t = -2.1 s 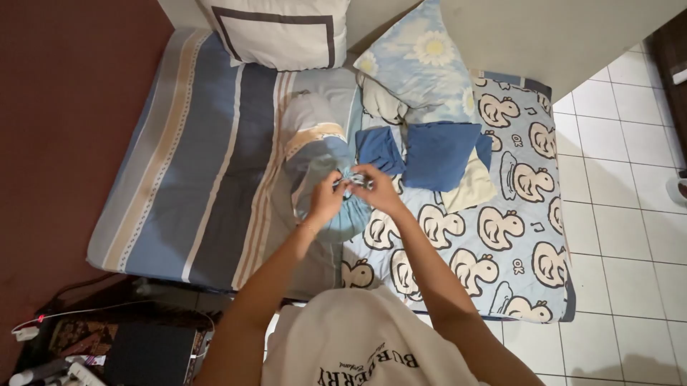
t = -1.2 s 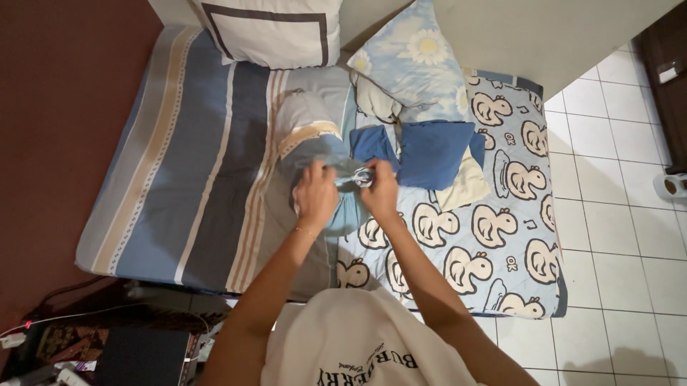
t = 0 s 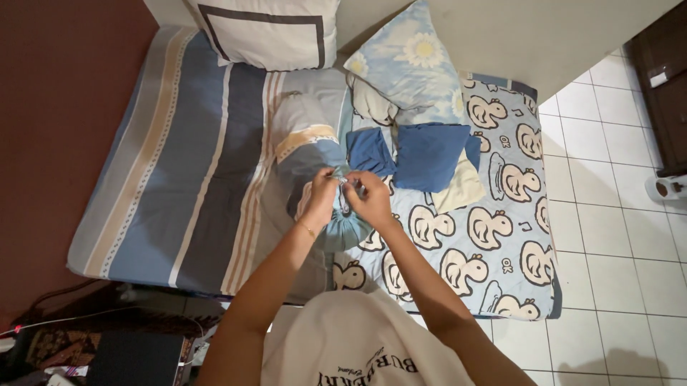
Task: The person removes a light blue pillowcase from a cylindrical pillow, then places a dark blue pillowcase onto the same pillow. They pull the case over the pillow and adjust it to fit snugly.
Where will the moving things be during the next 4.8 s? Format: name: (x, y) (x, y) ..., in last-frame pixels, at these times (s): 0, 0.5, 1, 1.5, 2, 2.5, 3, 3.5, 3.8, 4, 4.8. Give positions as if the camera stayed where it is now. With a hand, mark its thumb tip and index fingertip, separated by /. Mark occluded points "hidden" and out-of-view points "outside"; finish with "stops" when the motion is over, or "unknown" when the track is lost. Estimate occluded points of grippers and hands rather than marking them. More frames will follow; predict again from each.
light blue striped pillowcase: (313, 161) (313, 162) (314, 162) (315, 164) (314, 162) (317, 162) (319, 168) (320, 159) (328, 176) (330, 178) (340, 176)
left hand: (339, 180)/(337, 170) (353, 178)/(348, 172) (350, 177)/(350, 176) (356, 182)/(354, 183) (347, 180)/(347, 180) (359, 179)/(357, 179) (318, 167)/(320, 169) (363, 153)/(356, 144) (327, 153)/(324, 134) (340, 163)/(341, 146) (341, 149)/(345, 140)
right hand: (343, 185)/(346, 179) (357, 179)/(359, 177) (352, 180)/(349, 175) (355, 189)/(355, 187) (377, 192)/(376, 191) (376, 175)/(378, 175) (426, 179)/(432, 176) (346, 199)/(351, 184) (370, 216)/(375, 216) (381, 211)/(389, 208) (395, 225)/(389, 211)

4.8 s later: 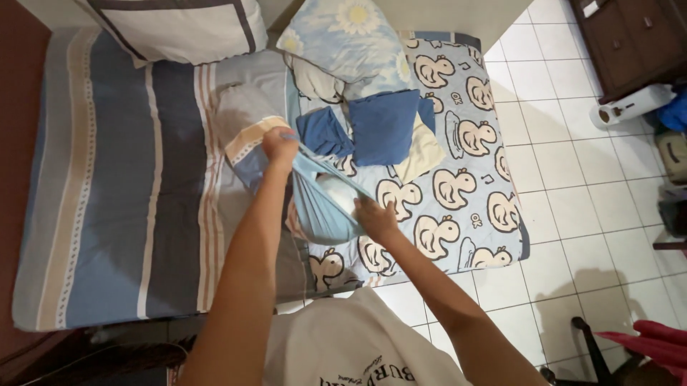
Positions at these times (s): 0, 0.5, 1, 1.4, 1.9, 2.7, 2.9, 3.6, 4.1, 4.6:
light blue striped pillowcase: (295, 172) (279, 159) (273, 162) (273, 163) (272, 157) (282, 142) (285, 139) (263, 142) (260, 151) (255, 159)
white cylindrical pillow: (339, 194) (333, 200) (322, 195) (310, 208) (313, 189) (321, 188) (321, 195) (295, 219) (300, 218) (337, 163)
left hand: (291, 142)/(293, 131) (325, 166)/(319, 162) (297, 141)/(299, 143) (318, 210)/(308, 194) (265, 228)/(262, 232) (284, 214)/(283, 219) (254, 196)/(250, 197) (328, 167)/(324, 172) (242, 155)/(239, 163) (324, 207)/(299, 179)
right hand: (361, 211)/(353, 198) (358, 212)/(358, 201) (323, 226)/(318, 212) (304, 213)/(308, 202) (318, 175)/(328, 155) (320, 157)/(329, 149) (328, 166)/(332, 158) (296, 226)/(301, 198) (332, 223)/(340, 198) (374, 129)/(389, 128)

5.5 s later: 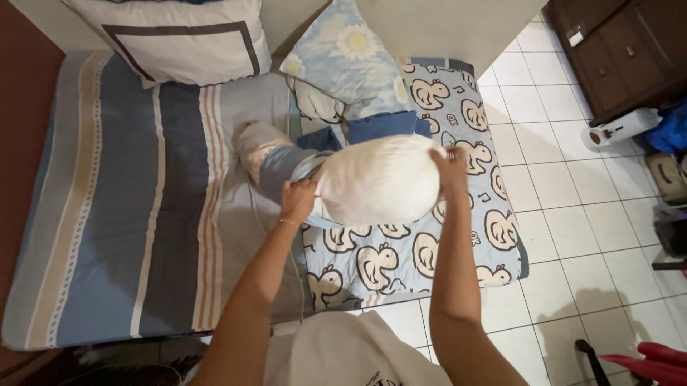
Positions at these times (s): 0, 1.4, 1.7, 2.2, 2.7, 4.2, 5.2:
light blue striped pillowcase: (279, 169) (215, 164) (196, 204) (179, 259) (185, 175) (224, 152) (244, 200)
white cylindrical pillow: (376, 180) (317, 229) (318, 202) (327, 206) (322, 242) (332, 220) (350, 215)
left hand: (318, 195)/(315, 188) (218, 205)/(206, 178) (257, 190)/(259, 180) (281, 215)/(287, 209) (285, 220)/(273, 185) (243, 153)/(219, 129) (134, 205)/(135, 204)
right hand: (429, 149)/(445, 147) (335, 221)/(333, 220) (319, 192)/(321, 181) (286, 233)/(277, 203) (291, 202)/(291, 203) (297, 191)/(296, 188) (323, 187)/(334, 190)

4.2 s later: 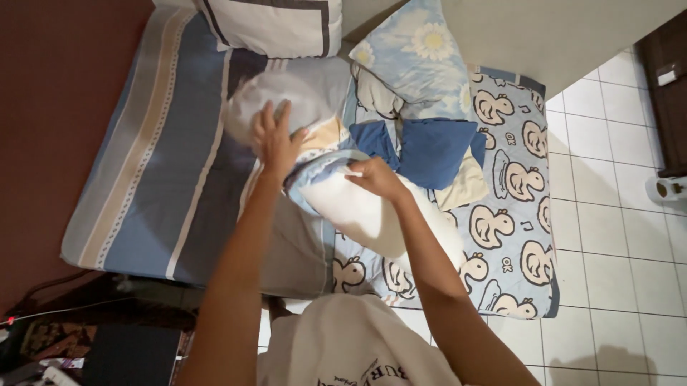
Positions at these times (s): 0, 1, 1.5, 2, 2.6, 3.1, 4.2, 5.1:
light blue striped pillowcase: (288, 127) (292, 176) (282, 143) (288, 147) (300, 151) (299, 161) (290, 206) (312, 136)
white cylindrical pillow: (376, 214) (394, 214) (368, 231) (366, 225) (374, 235) (367, 235) (391, 227) (366, 233)
left hand: (304, 132)/(289, 104) (196, 159)/(197, 159) (233, 169)/(237, 167) (269, 179)/(278, 179) (217, 139)/(221, 134) (301, 130)/(286, 121) (269, 161)/(268, 160) (296, 196)/(283, 166)
right hand: (348, 179)/(348, 176) (373, 180)/(384, 185) (360, 201)/(367, 204) (359, 188)/(371, 193) (374, 198)/(381, 198) (357, 203)/(363, 205) (364, 214)/(368, 214) (359, 206)/(371, 215)

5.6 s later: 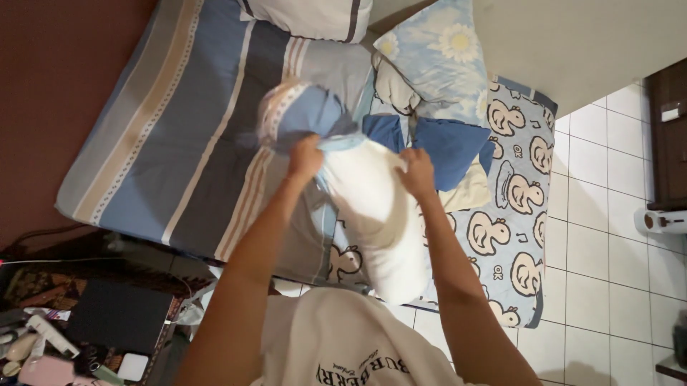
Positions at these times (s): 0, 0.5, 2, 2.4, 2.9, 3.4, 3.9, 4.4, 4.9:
light blue striped pillowcase: (304, 120) (272, 161) (285, 175) (278, 196) (281, 233) (314, 215) (303, 242) stops
white cylindrical pillow: (376, 214) (381, 222) (357, 206) (354, 208) (374, 220) (396, 184) (386, 202) (385, 200) (379, 202)
left hand: (315, 149)/(319, 139) (329, 175)/(338, 167) (282, 127)/(275, 132) (276, 144)/(269, 151) (238, 183)/(241, 190) (314, 172)/(302, 171) (301, 200)/(295, 199) (304, 196)/(307, 197) (335, 198)/(345, 180)
right hand: (395, 168)/(402, 155) (324, 197)/(346, 173) (371, 219)/(378, 221) (374, 228)/(379, 228) (405, 240)/(406, 237) (428, 206)/(420, 198) (354, 219)/(353, 211) (380, 208)/(385, 209) (402, 202)/(410, 194)

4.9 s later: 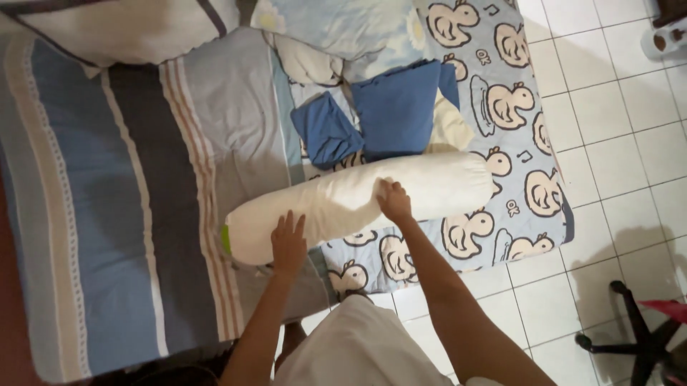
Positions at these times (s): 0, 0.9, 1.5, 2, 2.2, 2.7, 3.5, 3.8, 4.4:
dark blue bolster pillowcase: (449, 83) (449, 83) (449, 83) (408, 119) (408, 115) (424, 114) (326, 174) (293, 206) (227, 252)
folded blue square pillowcase: (396, 109) (384, 108) (363, 106) stops
folded cream pillowcase: (450, 127) (450, 127) (421, 116) (387, 117) (395, 116) stops
left hand: (302, 239)/(303, 216) (299, 206)/(291, 211) (314, 198)/(303, 191) (313, 195)/(302, 188) (314, 195)/(303, 188) (317, 197)/(305, 189) (321, 178)/(275, 150) (280, 215)/(261, 196) (220, 244)/(198, 236)
right hand: (378, 196)/(382, 181) (386, 134)/(389, 125) (437, 128)/(468, 121) (396, 139)/(399, 133) (390, 134)/(392, 124) (436, 104)/(433, 101) (347, 161)/(335, 147) (341, 193)/(340, 183) (310, 281)/(292, 244)

